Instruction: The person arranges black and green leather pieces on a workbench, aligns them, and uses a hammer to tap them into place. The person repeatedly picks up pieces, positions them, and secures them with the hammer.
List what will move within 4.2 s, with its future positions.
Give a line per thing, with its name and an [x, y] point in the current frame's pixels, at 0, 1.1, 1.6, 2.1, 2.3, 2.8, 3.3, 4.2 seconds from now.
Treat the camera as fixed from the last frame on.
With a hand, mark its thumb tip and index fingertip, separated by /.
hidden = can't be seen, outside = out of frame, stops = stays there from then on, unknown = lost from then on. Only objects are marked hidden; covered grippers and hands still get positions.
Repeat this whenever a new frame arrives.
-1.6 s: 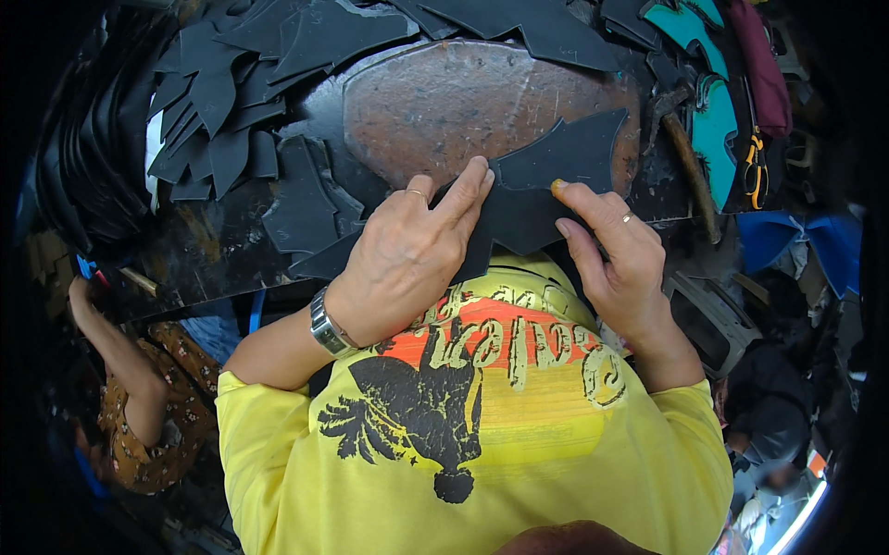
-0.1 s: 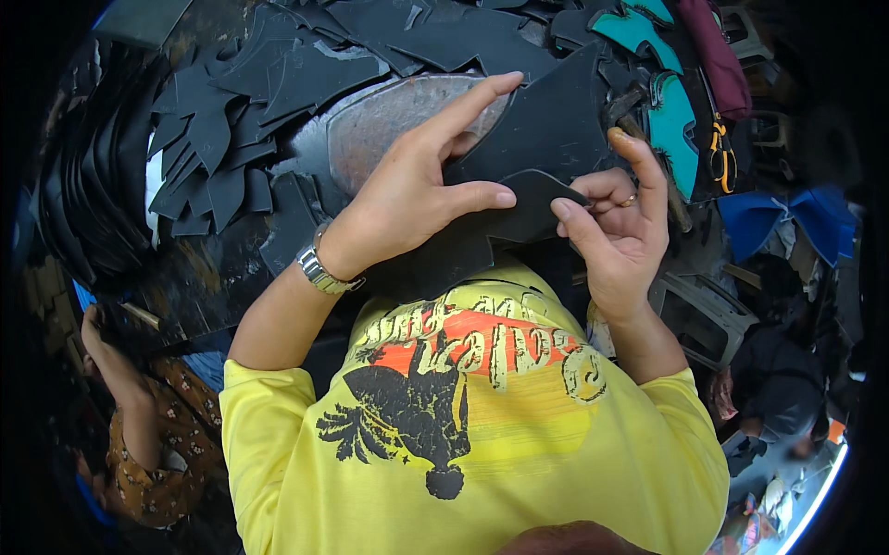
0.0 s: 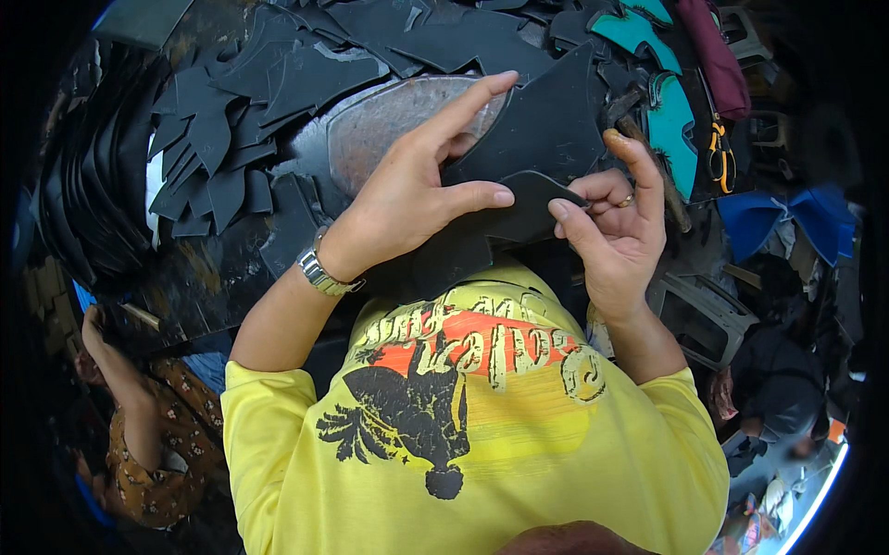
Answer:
long joined black leather panel: [507, 194] [490, 167] [512, 183] [485, 168] [469, 171] [457, 174] [460, 176] [468, 175]
wooden-handled hammer: [636, 133] [636, 133] [636, 133] [633, 129] [644, 119] [543, 160] [544, 162] [584, 170]
left hand: [506, 203]/[502, 77] [495, 159]/[499, 160] [504, 183]/[505, 151] [464, 219]/[480, 177] [462, 242]/[474, 190] stops
right hand: [556, 210]/[605, 132] [533, 186]/[594, 101] [573, 160]/[563, 138] [651, 168]/[649, 125] [648, 145]/[655, 114] [558, 188]/[549, 144] [561, 186]/[563, 132] [589, 212]/[595, 172]

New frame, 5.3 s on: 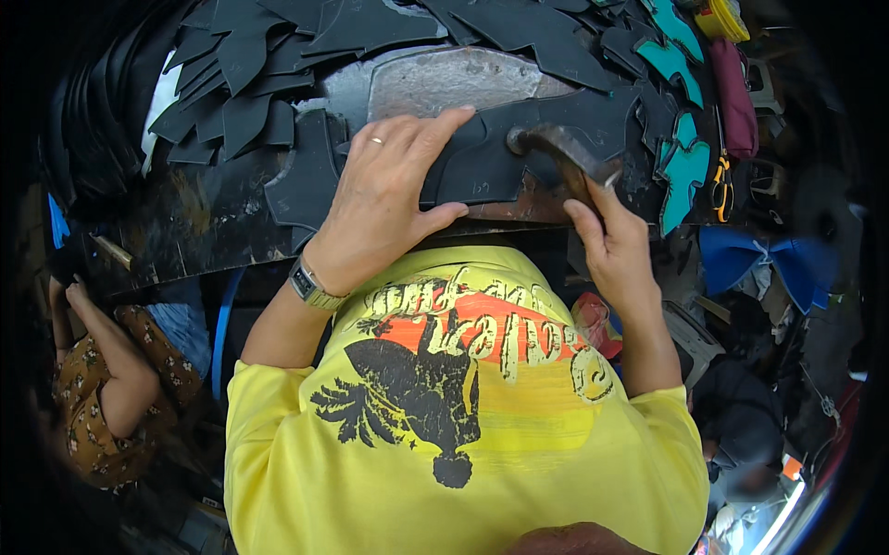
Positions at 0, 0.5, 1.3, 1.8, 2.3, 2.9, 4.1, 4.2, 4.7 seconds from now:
long joined black leather panel: [479, 153] [470, 149] [465, 146] [463, 150] [486, 134] [490, 136] [486, 136] [484, 138] [476, 132]
wooden-handled hammer: [572, 164] [587, 129] [515, 206] [538, 147] [628, 123] [562, 94] [590, 128] [622, 113] [609, 130]
left hand: [444, 211]/[463, 110] [418, 198]/[428, 111] [414, 196]/[426, 108] [415, 202]/[427, 120] [454, 221]/[479, 152] [461, 218]/[479, 154] [480, 202]/[507, 159] [479, 204]/[501, 163] [504, 189]/[511, 140]
right hand: [574, 208]/[584, 159] [588, 197]/[600, 138] [528, 245]/[521, 191] [546, 204]/[549, 147] [579, 183]/[584, 134] [586, 159]/[590, 103] [599, 173]/[608, 132] [604, 177]/[616, 137] [612, 179]/[624, 141]

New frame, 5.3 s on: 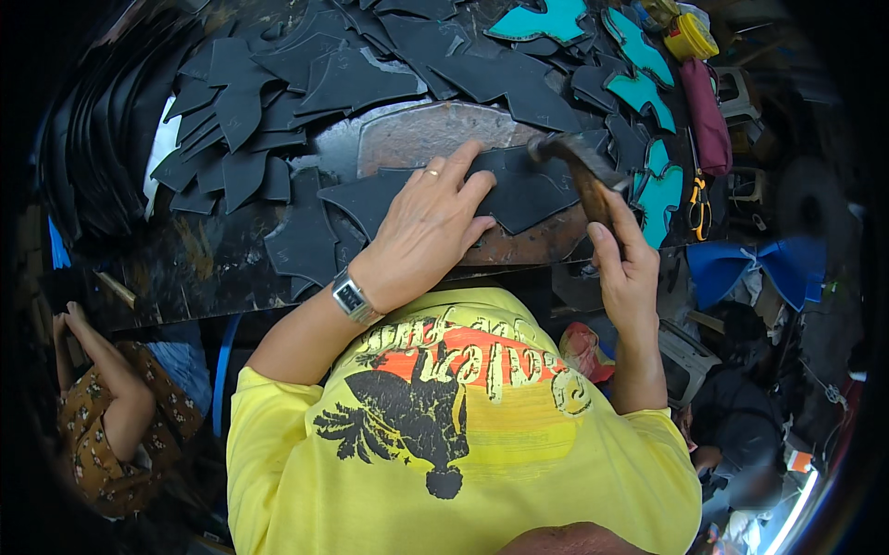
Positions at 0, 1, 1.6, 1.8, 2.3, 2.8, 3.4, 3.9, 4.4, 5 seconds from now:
long joined black leather panel: [465, 190] [475, 186] [472, 256] [473, 212] [408, 196] [422, 198] [429, 202] [435, 212] [433, 200] [446, 179]
wooden-handled hammer: [586, 175] [612, 214] [560, 203] stops
orange and black scissors: [700, 194] [700, 194] [700, 194] [700, 194] [700, 194] [700, 194] [700, 194] [700, 194] [696, 191] [704, 231]
left hand: [486, 222]/[488, 183] [478, 206]/[495, 145] [478, 224]/[525, 191] [476, 305]/[469, 275] [438, 237]/[446, 217] [460, 249]/[467, 224] [461, 249]/[467, 224] [461, 256]/[467, 235] [458, 234]/[460, 217] [476, 225]/[478, 200]
right hand: [593, 228]/[601, 189] [606, 261]/[624, 228] [564, 283]/[562, 245] [568, 269]/[578, 243] [544, 272]/[574, 166] [516, 239]/[529, 154] [519, 241]/[523, 157] [517, 241]/[504, 181] [693, 214]/[704, 209] [683, 261]/[679, 239]

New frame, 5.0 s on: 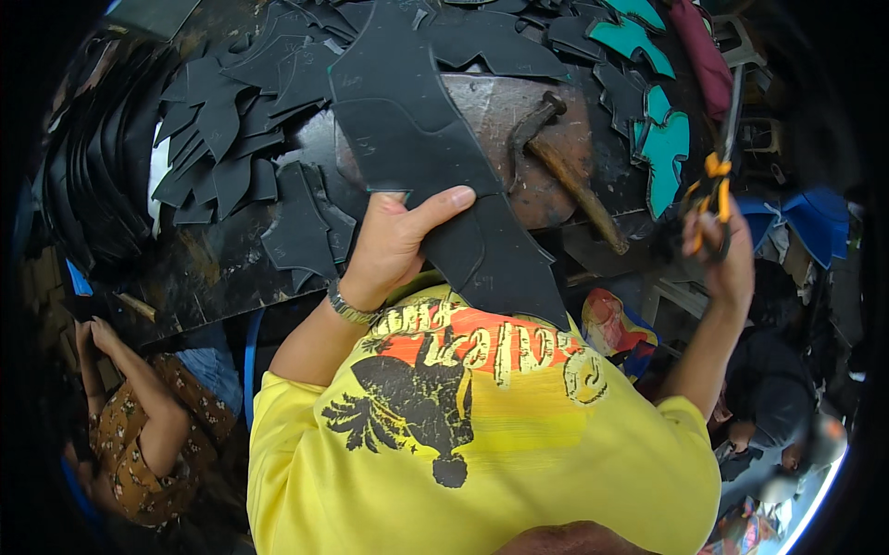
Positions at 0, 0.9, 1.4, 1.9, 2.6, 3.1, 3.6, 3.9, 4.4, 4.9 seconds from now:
long joined black leather panel: [424, 153] [401, 167] [398, 168] [395, 167] [407, 175] [396, 181] [409, 173] [426, 168] [672, 119] [703, 92]
orange and black scissors: [718, 180] [557, 281] [558, 283] [556, 285] [554, 272] [672, 168] [699, 137] [698, 135] [697, 143] [696, 153]
left hand: [461, 195]/[461, 168] [451, 203]/[450, 179] [449, 206]/[448, 180] [447, 204]/[440, 171] [463, 213]/[457, 184] [440, 207]/[459, 184] [408, 190]/[439, 194] [428, 186]/[456, 183] [553, 238]/[567, 203] [478, 253]/[492, 226]
right hand: [698, 214]/[693, 191] [545, 313]/[549, 295] [542, 312]/[546, 297] [541, 309]/[547, 296] [536, 295]/[546, 283] [653, 204]/[658, 186] [704, 163]/[715, 163] [702, 153]/[721, 142] [689, 167]/[702, 99] [722, 133]/[732, 105]

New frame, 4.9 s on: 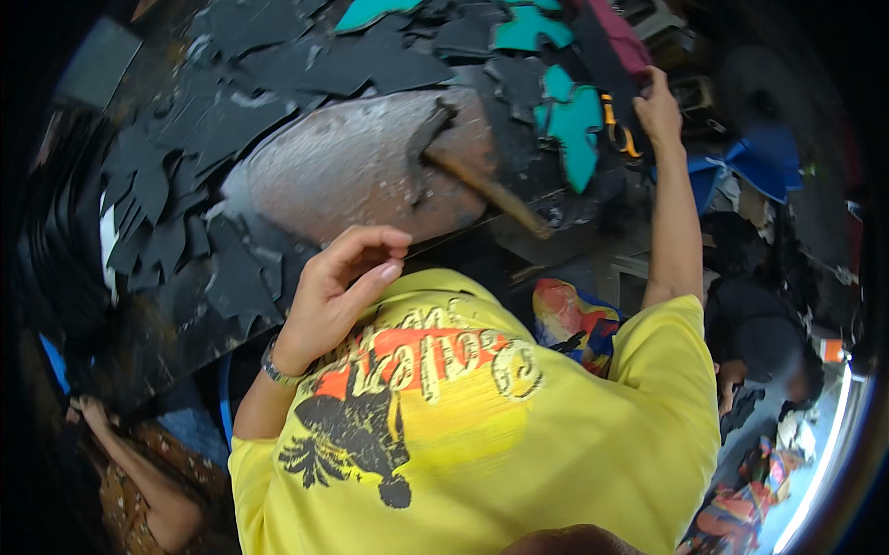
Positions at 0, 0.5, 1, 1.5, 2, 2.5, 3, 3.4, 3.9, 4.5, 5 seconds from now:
wooden-handled hammer: [456, 166] [450, 159] [537, 104] [524, 118] stops
small curved black leather piece: [236, 277] [236, 277] [236, 277] [238, 277] [246, 262] [387, 188] [391, 109] stops
small curved black leather piece with green edge: [267, 264] [267, 264] [267, 264] [267, 264] [267, 264] [241, 284] [289, 232] [303, 195] [285, 203] [265, 207] [265, 207]
large notched black leather piece: [368, 67] [368, 67] [368, 67] [368, 67] [368, 67] [368, 67] [368, 67] [367, 58] [350, 116] [371, 47] [387, 227]
left hand: [395, 269]/[404, 240] [279, 269]/[278, 253] [253, 305]/[204, 279] [226, 290]/[213, 286] [212, 267]/[203, 247] [265, 297]/[221, 270] [288, 235]/[276, 213] [307, 183]/[298, 148] [298, 177]/[288, 140] [275, 98]/[266, 82] [354, 239]/[355, 216]
right hand: [641, 98]/[646, 68] [498, 162]/[487, 112] [555, 125]/[547, 83] [301, 263]/[270, 201] [286, 272]/[263, 209] [449, 179]/[408, 115] [426, 77]/[432, 26] [404, 52]/[402, 3] [426, 95]/[432, 34] [510, 48]/[537, 1] [430, 176]/[411, 121]

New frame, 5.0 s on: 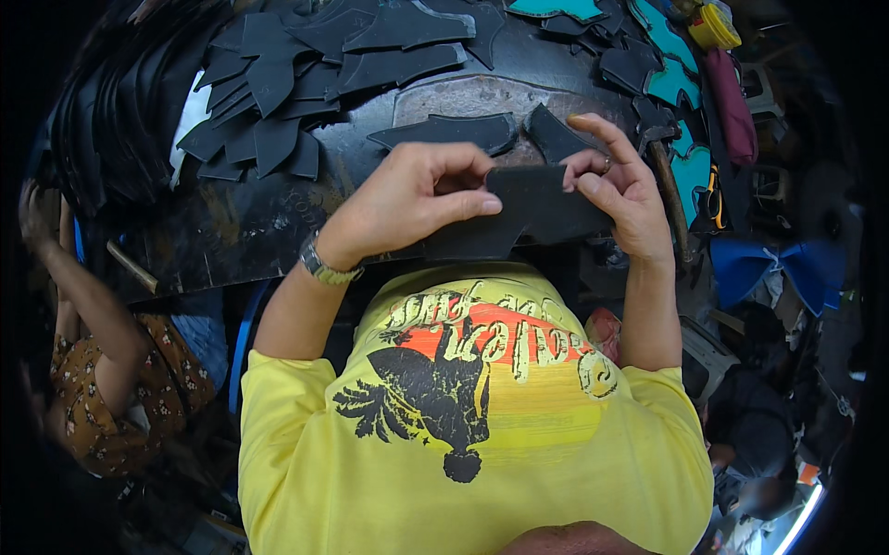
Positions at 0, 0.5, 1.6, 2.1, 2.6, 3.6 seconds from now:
small curved black leather piece with green edge: [451, 133] [451, 133] [465, 151] [466, 149] [461, 146] [458, 146]
large notched black leather piece: [525, 211] [523, 231] [577, 208] [539, 201] [537, 197] [520, 198]
left hand: [490, 210]/[494, 188] [508, 214]/[508, 198] [478, 180]/[481, 165] [496, 200]/[478, 185] stops
right hand: [576, 181]/[571, 125] [548, 212]/[539, 147] [611, 158]/[608, 123] [547, 163]/[547, 144] [544, 162]/[546, 148] [531, 170]/[529, 152]

